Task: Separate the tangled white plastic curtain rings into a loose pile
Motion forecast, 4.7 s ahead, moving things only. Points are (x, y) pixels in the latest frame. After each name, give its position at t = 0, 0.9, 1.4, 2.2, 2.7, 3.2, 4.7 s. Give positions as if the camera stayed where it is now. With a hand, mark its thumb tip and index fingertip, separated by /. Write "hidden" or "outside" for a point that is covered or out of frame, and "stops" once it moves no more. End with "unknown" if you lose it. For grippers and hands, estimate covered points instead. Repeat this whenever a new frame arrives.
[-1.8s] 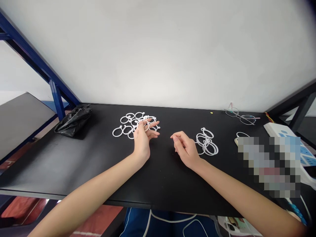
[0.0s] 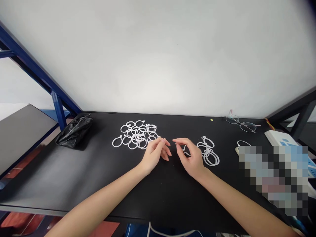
white plastic curtain ring: (187, 150) (181, 144) (178, 142) (171, 144) (172, 148) (171, 145) (173, 148)
left hand: (167, 138)/(170, 146) (170, 144)/(172, 151) (171, 144)/(172, 151) (172, 145)/(171, 143) (172, 146)/(173, 145) (172, 147)/(170, 145) (175, 150)/(175, 144)
right hand: (179, 146)/(175, 143) (179, 145)/(177, 147) (175, 146)/(174, 146) (175, 148)/(175, 149) (173, 146)/(173, 142) (173, 147)/(170, 143) (177, 145)/(176, 147)

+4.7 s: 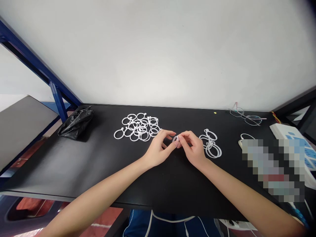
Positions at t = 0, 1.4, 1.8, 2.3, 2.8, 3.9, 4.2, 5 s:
white plastic curtain ring: (176, 140) (177, 142) (173, 137) (161, 130) stops
left hand: (178, 142)/(177, 136) (182, 148)/(181, 139) (177, 139)/(176, 135) (166, 130)/(167, 128) (154, 123)/(166, 125) (153, 125)/(166, 127) (156, 126)/(167, 128) (162, 127)/(170, 130)

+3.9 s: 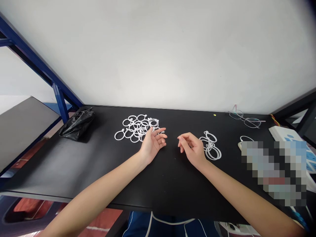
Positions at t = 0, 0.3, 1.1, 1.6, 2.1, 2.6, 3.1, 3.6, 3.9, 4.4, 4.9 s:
white plastic curtain ring: hidden hidden hidden hidden hidden hidden (184, 138) (181, 135) (180, 134) (177, 140) (174, 141)
white plastic curtain ring: (215, 153) (215, 153) (215, 153) (215, 153) (209, 148) (204, 144) (203, 143) (200, 142) stops
left hand: (154, 127)/(166, 129) (156, 127)/(167, 130) (162, 129)/(170, 131) (162, 129)/(170, 132) (163, 129)/(170, 132) (163, 129)/(171, 133) (163, 129)/(170, 133) (164, 129)/(170, 134) (168, 135)/(172, 134) (175, 150)/(175, 133) (179, 148)/(177, 137)
right hand: (180, 137)/(179, 141) (180, 137)/(179, 141) (181, 137)/(180, 140) (187, 132)/(197, 120) unknown

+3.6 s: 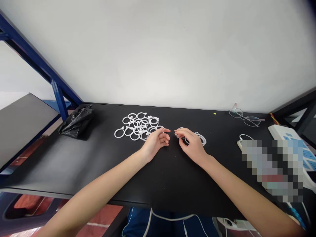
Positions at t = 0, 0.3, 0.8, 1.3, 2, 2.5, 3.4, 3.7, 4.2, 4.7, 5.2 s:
white plastic curtain ring: (181, 133) (180, 132) (177, 137) (175, 139) (177, 139) (177, 139) (178, 140) (177, 140) (176, 139) (161, 128) (160, 130)
left hand: (164, 127)/(170, 131) (169, 133)/(172, 132) (175, 148)/(175, 131) (179, 145)/(177, 135) (181, 142)/(179, 142) (181, 141)/(177, 143) (181, 142)/(178, 143) (182, 146)/(179, 142) (181, 147)/(179, 139) (169, 131)/(166, 128) (161, 126)/(163, 126)
right hand: (182, 137)/(175, 135) (181, 138)/(176, 140) (177, 140)/(178, 144) (177, 141)/(177, 143) (180, 138)/(177, 140) (179, 137)/(178, 142) (179, 137)/(179, 141) (179, 137)/(179, 142) (178, 137)/(177, 137) stops

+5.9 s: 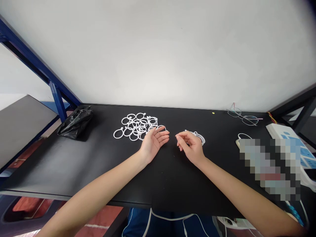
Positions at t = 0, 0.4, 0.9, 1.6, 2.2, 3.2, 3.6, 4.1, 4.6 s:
white plastic curtain ring: (199, 139) (199, 139) (198, 137) (189, 136) (180, 135) (184, 129) stops
white plastic curtain ring: (192, 136) (192, 136) (189, 135) (181, 133) (178, 130) stops
right hand: (177, 137)/(177, 139) (179, 135)/(178, 136) (176, 140)/(178, 130) (178, 138)/(171, 137) (178, 136)/(174, 134) (185, 133)/(180, 128) (182, 133)/(181, 128) (187, 135)/(182, 128) (185, 132)/(184, 126)

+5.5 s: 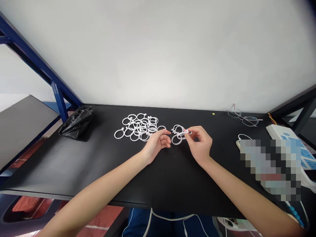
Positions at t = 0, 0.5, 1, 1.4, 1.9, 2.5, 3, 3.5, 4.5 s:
white plastic curtain ring: (184, 133) (184, 134) (185, 136) (184, 138) (183, 139) (183, 138) (182, 140) (179, 138) (187, 144)
white plastic curtain ring: (177, 139) (180, 140) (183, 142) (183, 146) (181, 149) (181, 144) (173, 148) (171, 144) (167, 144)
left hand: (165, 129)/(171, 134) (176, 138)/(176, 137) (181, 145)/(180, 144) (181, 146)/(179, 140) (182, 148)/(180, 136) (182, 147)/(182, 139) (177, 138)/(178, 141) (175, 136)/(174, 139) (168, 138)/(168, 135)
right hand: (187, 131)/(187, 132) (185, 133)/(186, 132) (186, 134)/(185, 134) (184, 134)/(184, 137) (183, 134)/(183, 139) (182, 135)/(183, 140) (181, 136)/(181, 141) (181, 134)/(183, 143) (178, 136)/(184, 147)

